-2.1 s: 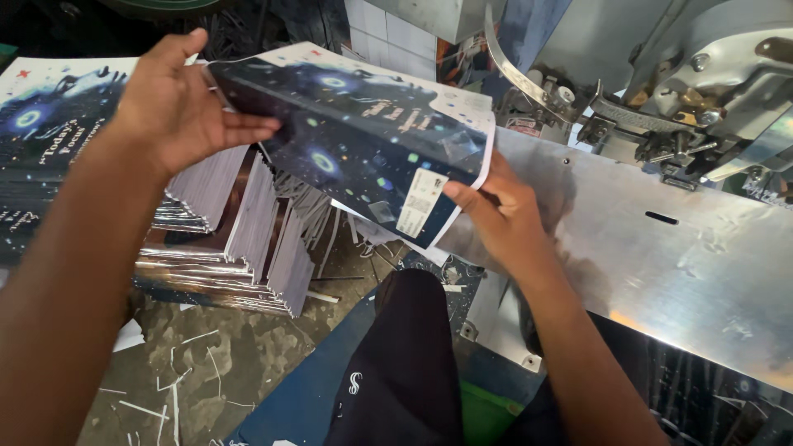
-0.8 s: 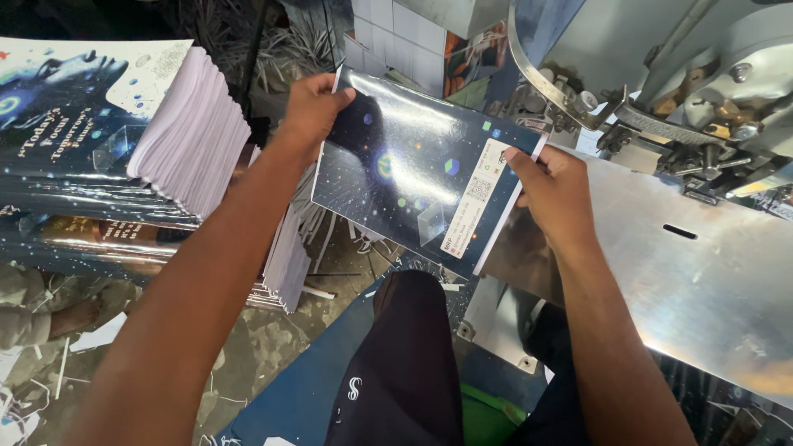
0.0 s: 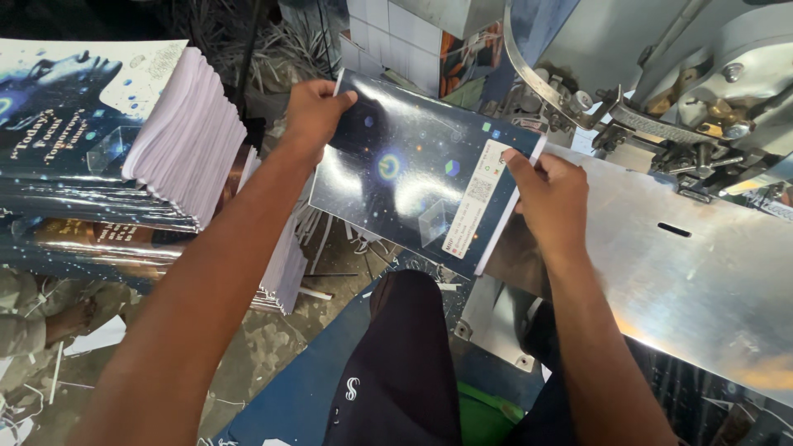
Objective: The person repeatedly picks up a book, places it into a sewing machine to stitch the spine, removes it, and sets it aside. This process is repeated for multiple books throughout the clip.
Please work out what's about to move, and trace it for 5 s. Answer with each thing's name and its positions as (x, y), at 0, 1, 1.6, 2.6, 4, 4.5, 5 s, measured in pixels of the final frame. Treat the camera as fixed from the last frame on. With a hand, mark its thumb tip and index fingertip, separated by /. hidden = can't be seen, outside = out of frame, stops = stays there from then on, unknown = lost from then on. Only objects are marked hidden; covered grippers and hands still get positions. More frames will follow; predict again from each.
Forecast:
dark blue space-themed notebook: (421, 173) (484, 197) (521, 219) (563, 231) (614, 251) (634, 253) (640, 257)
left hand: (354, 95)/(353, 93) (412, 116)/(393, 120) (451, 132)/(427, 136) (494, 145)/(468, 150) (527, 178)/(535, 154) (546, 179)/(554, 153) (550, 180)/(557, 157)
right hand: (510, 153)/(509, 165) (585, 175)/(598, 211) (633, 196)/(657, 242) (686, 217)/(719, 190) (741, 248)/(775, 230) (767, 242)/outside (791, 250)/outside

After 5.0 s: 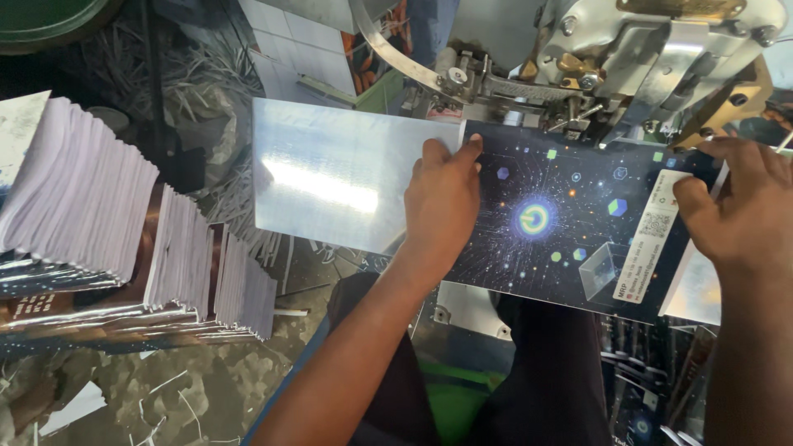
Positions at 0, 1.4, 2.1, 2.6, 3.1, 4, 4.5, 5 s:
dark blue space-themed notebook: (574, 223) (648, 234) (651, 234) (656, 243) (705, 240) outside (748, 254) (743, 259)
left hand: (477, 165)/(479, 141) (548, 189)/(555, 157) (554, 188)/(561, 155) (558, 193)/(568, 159) (635, 240)/(635, 209) outside (653, 239)/(659, 239) (654, 240)/(662, 237)
right hand: (701, 191)/(715, 168) (608, 175)/(627, 149) (616, 175)/(633, 148) (654, 209)/(676, 187) (736, 218)/(755, 130) outside (734, 372)/outside (726, 377)/(733, 345)

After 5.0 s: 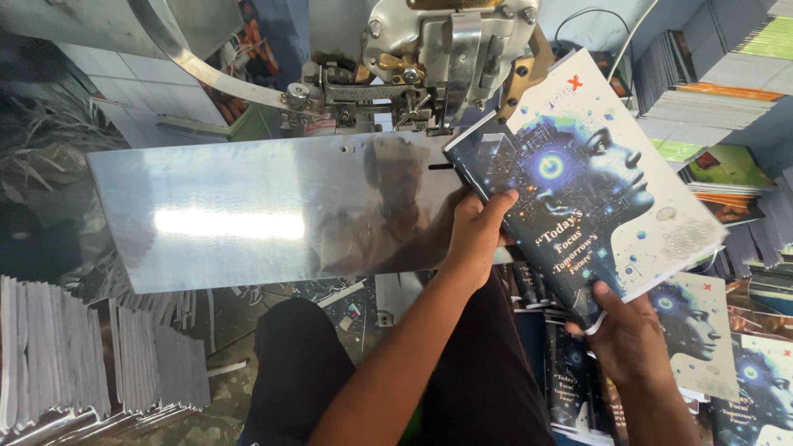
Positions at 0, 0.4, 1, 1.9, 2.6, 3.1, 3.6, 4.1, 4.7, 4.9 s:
dark blue space-themed notebook: (582, 188) (593, 172) (598, 173) (664, 202) (725, 333) (687, 338) (692, 335) (604, 333) stops
left hand: (511, 193)/(520, 188) (549, 230)/(549, 230) (546, 224)/(546, 217) (542, 229)/(536, 217) (488, 224)/(485, 222) (484, 226)/(480, 223) (483, 227)/(479, 224) (438, 203)/(431, 195) (285, 200)/(277, 176) (278, 205)/(272, 181)
right hand: (601, 289)/(602, 261) (583, 276)/(585, 250) (578, 283)/(573, 256) (642, 294)/(650, 270) (714, 368)/(718, 355) (648, 371)/(656, 369) (686, 328)/(688, 323) (604, 207)/(609, 184) (464, 213)/(453, 186) (407, 210)/(381, 181)

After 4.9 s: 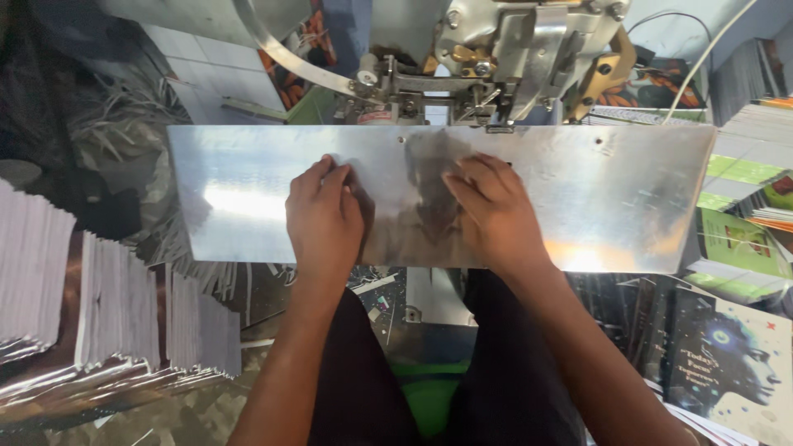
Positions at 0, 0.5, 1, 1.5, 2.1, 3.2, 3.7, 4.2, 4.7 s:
dark blue space-themed notebook: hidden hidden outside outside outside outside outside (201, 283) (305, 250)
left hand: (345, 190)/(343, 166) (332, 197)/(342, 172) (261, 230)/(258, 196) (2, 312)/outside outside (87, 336)/(91, 301) (179, 365)/(156, 328) (139, 260)/(91, 208) (218, 207)/(207, 163)
right hand: (470, 208)/(450, 176) (366, 172)/(349, 130) (361, 170)/(343, 127) (357, 177)/(342, 135) (358, 177)/(346, 136) (172, 256)/(165, 270) (173, 279)/(168, 261) (335, 271)/(323, 243) (405, 256)/(394, 233)

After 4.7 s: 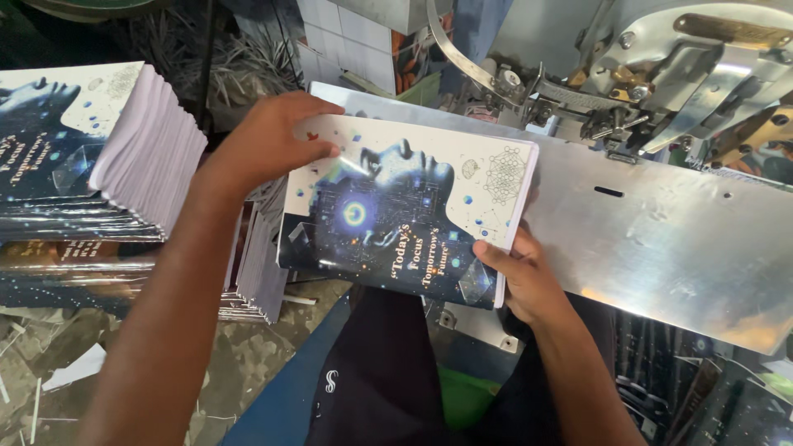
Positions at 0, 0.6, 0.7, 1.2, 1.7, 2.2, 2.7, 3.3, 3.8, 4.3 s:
dark blue space-themed notebook: (403, 208) (429, 200) (429, 196) (406, 200) (352, 178) (327, 174) (331, 135) (376, 158) (401, 166) (410, 171)
left hand: (335, 153)/(337, 113) (334, 141)/(328, 126) (331, 152)/(327, 153) (327, 222)/(329, 194) (285, 223)/(284, 195) (237, 193)/(245, 171) (66, 55)/(215, 107) (282, 89)/(283, 86) (323, 96)/(314, 93) (334, 101)/(319, 105)
right hand: (481, 246)/(473, 223) (500, 246)/(493, 222) (502, 245)/(496, 221) (488, 241)/(483, 214) (461, 274)/(455, 234) (454, 266)/(446, 255) (442, 207)/(431, 184) (478, 151)/(467, 142) (490, 138)/(489, 152) (493, 145)/(504, 175)

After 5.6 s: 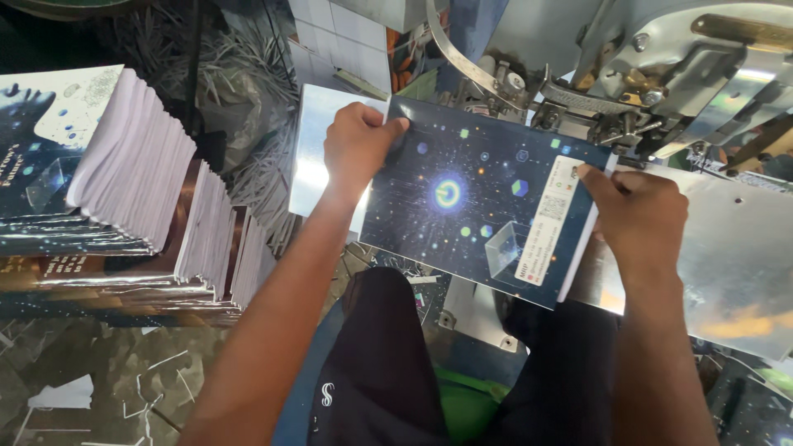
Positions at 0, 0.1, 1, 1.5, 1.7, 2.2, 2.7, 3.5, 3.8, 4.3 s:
dark blue space-themed notebook: (481, 201) (491, 205) (522, 208) (521, 211) (523, 210) (535, 214) (576, 223) (596, 230) (618, 238) (662, 248)
left hand: (404, 126)/(381, 131) (413, 127)/(389, 133) (446, 131)/(420, 136) (447, 137)/(421, 143) (448, 134)/(419, 126) (457, 142)/(452, 111) (498, 153)/(492, 119) (506, 179)/(510, 145) (527, 180)/(531, 148) (565, 193)/(570, 159)
right hand: (585, 173)/(595, 197) (596, 172)/(610, 196) (635, 190)/(661, 168) (636, 196)/(663, 172) (638, 192)/(666, 167) (650, 197)/(676, 164) (696, 199)/(726, 175) (721, 206)/(750, 183) (710, 198)/(736, 177) (624, 192)/(656, 158)

